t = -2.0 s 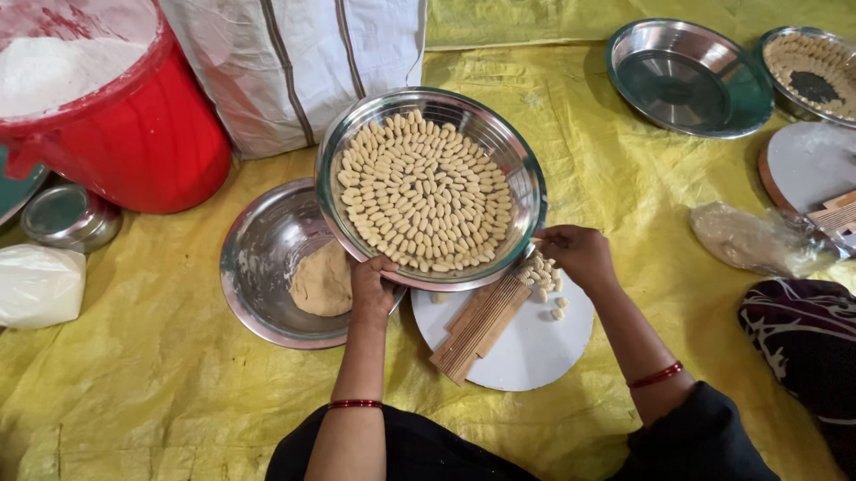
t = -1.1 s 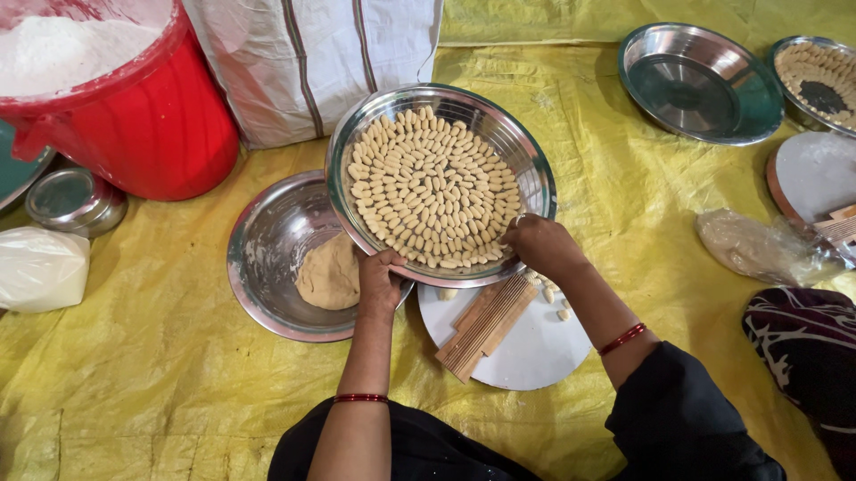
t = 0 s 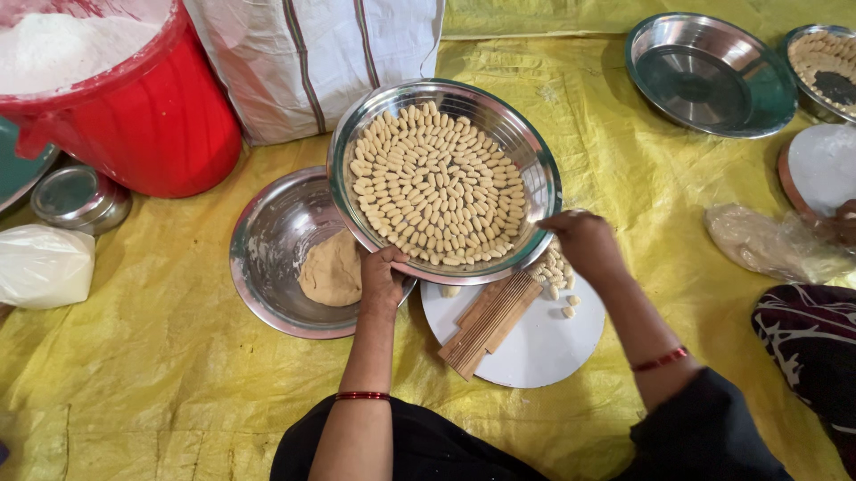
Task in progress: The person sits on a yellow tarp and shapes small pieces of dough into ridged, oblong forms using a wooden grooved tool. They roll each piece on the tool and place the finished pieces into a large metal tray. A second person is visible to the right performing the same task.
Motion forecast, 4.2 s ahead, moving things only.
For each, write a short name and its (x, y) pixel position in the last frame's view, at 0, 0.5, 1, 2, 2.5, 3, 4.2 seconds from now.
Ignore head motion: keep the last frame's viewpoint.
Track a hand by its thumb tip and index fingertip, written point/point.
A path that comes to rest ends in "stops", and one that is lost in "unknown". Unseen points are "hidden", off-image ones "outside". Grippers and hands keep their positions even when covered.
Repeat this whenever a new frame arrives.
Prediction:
large steel tray of shaped dough pieces: (444, 180) (433, 173) (436, 173) (465, 179) stops
left hand: (403, 254)/(392, 225) (387, 251)/(377, 230) (396, 254)/(382, 224) (418, 253)/(405, 220) stops
right hand: (554, 227)/(539, 225) (539, 244)/(532, 227) (550, 271)/(548, 257) (556, 242)/(556, 237) (534, 241)/(539, 237) (537, 244)/(542, 249) (537, 242)/(544, 241)

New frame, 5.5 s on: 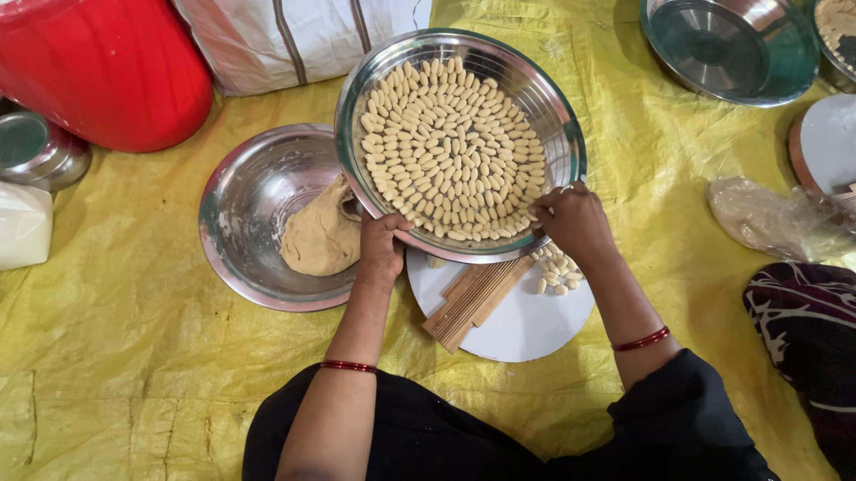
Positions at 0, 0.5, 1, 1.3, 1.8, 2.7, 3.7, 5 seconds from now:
right hand: (532, 210)/(535, 206) (542, 220)/(526, 215) (530, 223)/(526, 216) (545, 223)/(522, 220) (549, 213)/(526, 215) (540, 246)/(551, 237) (518, 228)/(525, 226) (546, 255)/(554, 243)

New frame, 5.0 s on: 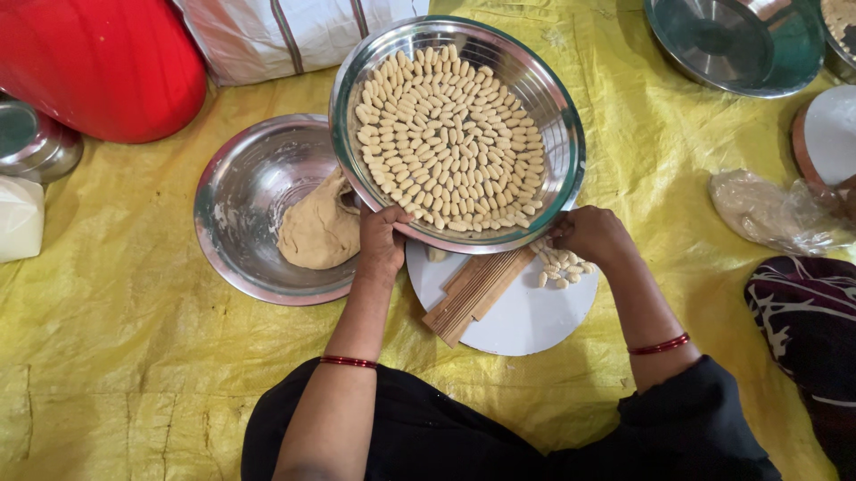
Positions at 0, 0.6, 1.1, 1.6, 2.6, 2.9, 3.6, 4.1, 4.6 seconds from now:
large steel tray of shaped dough pieces: (457, 134) (460, 132) (461, 135) (462, 135) (461, 134) (464, 135) (462, 135) (462, 135) (486, 144)
right hand: (549, 246)/(557, 233) (561, 191)/(562, 182) (544, 193)/(549, 186) (538, 195)/(543, 191) (552, 183)/(552, 173) (550, 190)/(548, 182) (554, 192)/(543, 189) (553, 193)/(543, 188) (592, 160)/(587, 174)

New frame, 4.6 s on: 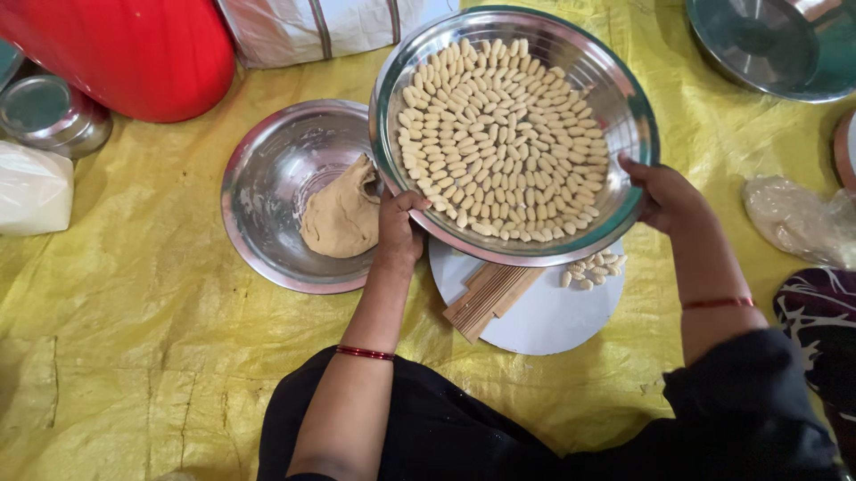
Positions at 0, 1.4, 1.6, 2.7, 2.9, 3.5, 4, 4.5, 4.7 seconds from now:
large steel tray of shaped dough pieces: (514, 135) (471, 110) (473, 112) (481, 114) stops
small ridged dough piece: hidden hidden (566, 248) (498, 201) (504, 202) hidden hidden hidden hidden
left hand: (421, 201)/(416, 164) (435, 199)/(414, 168) (438, 201)/(409, 167) (449, 205)/(427, 173) stops
right hand: (624, 156)/(617, 170) (561, 257)/(560, 233) (563, 260)/(568, 243) (502, 213)/(506, 199) (506, 207)/(503, 194) (508, 210)/(497, 203) (505, 215)/(502, 210) (517, 206)/(514, 193) (507, 208)/(507, 196)

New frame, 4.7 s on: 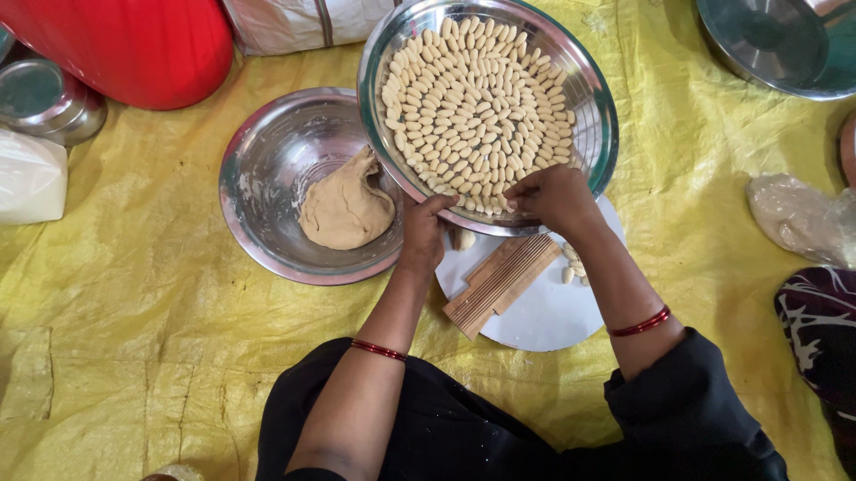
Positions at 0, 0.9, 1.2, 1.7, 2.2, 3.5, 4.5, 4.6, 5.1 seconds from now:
right hand: (510, 206)/(510, 193) (505, 202)/(516, 199) (516, 209)/(508, 203) (530, 207)/(499, 200) (564, 189)/(552, 187) (507, 208)/(514, 205) (600, 239)/(603, 228) (583, 253)/(585, 230) (565, 260)/(572, 248)

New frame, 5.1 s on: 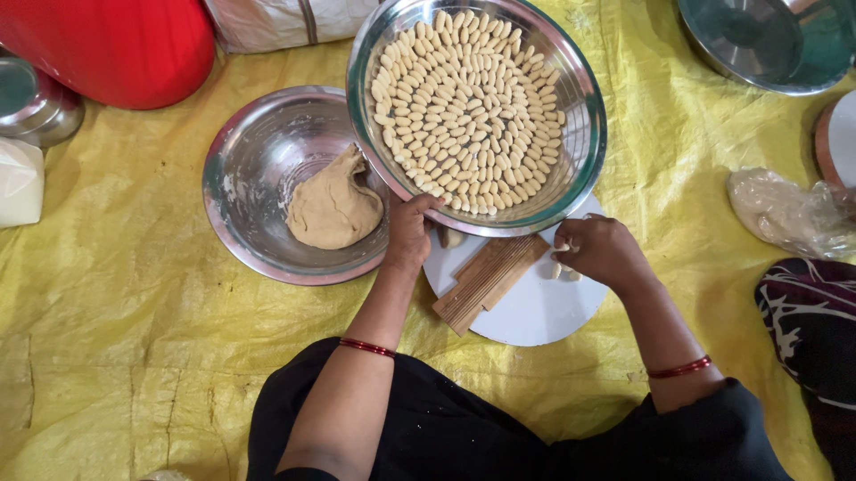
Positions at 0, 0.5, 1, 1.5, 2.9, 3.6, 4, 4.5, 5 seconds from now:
small ridged dough piece: hidden hidden hidden hidden (565, 256) (562, 219) (511, 204) stops
right hand: (554, 256)/(561, 243) (534, 207)/(528, 196) (516, 204)/(498, 196) (507, 205)/(501, 192) (557, 263)/(561, 253) (561, 223)/(572, 221) (514, 203)/(519, 195) (508, 203)/(525, 199) (562, 200)/(578, 205)

